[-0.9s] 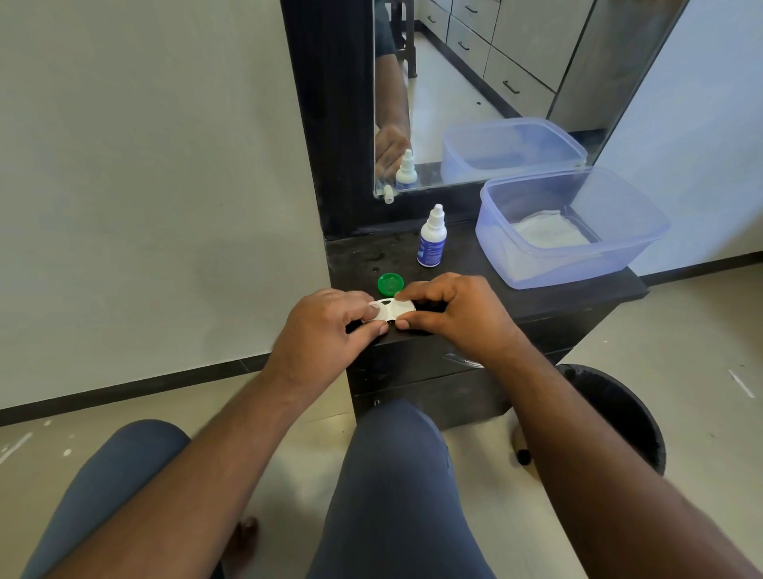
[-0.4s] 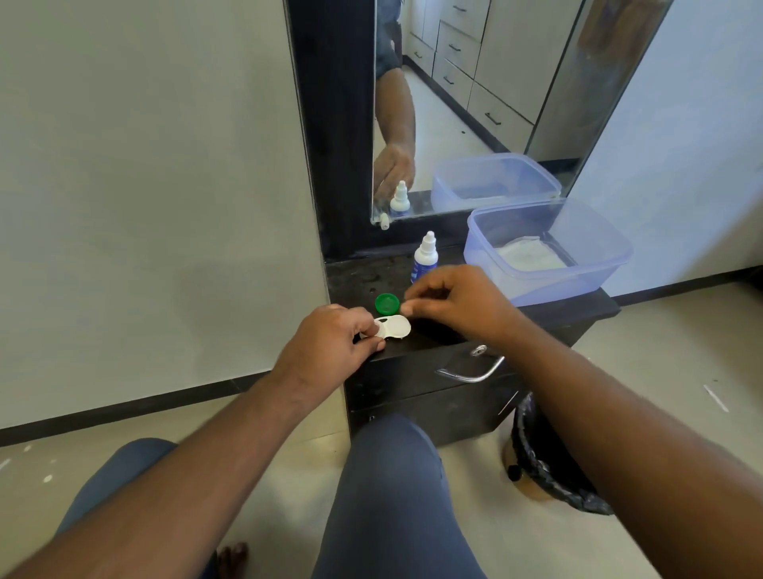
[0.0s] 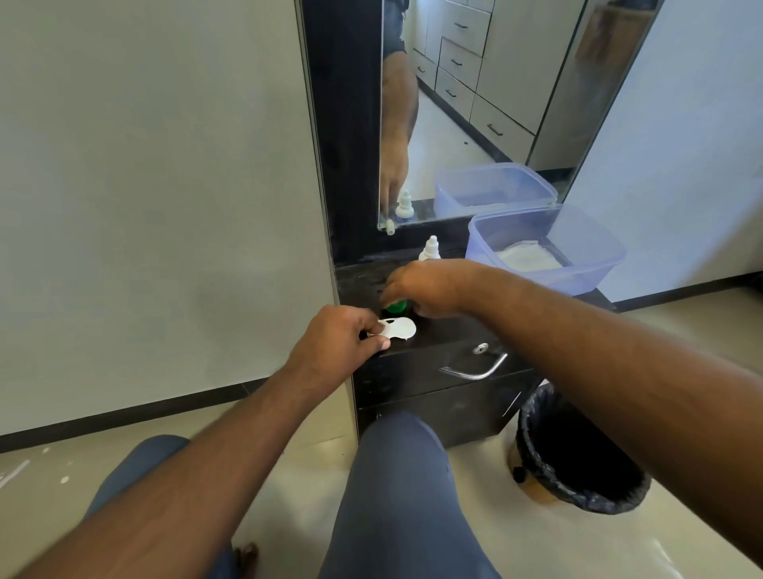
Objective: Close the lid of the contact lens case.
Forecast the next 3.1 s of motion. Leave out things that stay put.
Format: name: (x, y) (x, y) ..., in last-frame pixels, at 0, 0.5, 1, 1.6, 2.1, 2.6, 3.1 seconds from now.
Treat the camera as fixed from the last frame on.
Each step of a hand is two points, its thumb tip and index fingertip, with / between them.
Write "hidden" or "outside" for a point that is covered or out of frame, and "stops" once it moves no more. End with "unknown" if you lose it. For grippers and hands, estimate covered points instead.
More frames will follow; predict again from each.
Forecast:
green contact lens case lid: (397, 306) (420, 310) (421, 312) (403, 323) stops
right hand: (415, 306)/(376, 299) (423, 315)/(401, 303) (415, 332)/(401, 309) (404, 338)/(389, 317) (405, 344)/(393, 307) (409, 342)/(394, 314) (407, 338)/(394, 314)

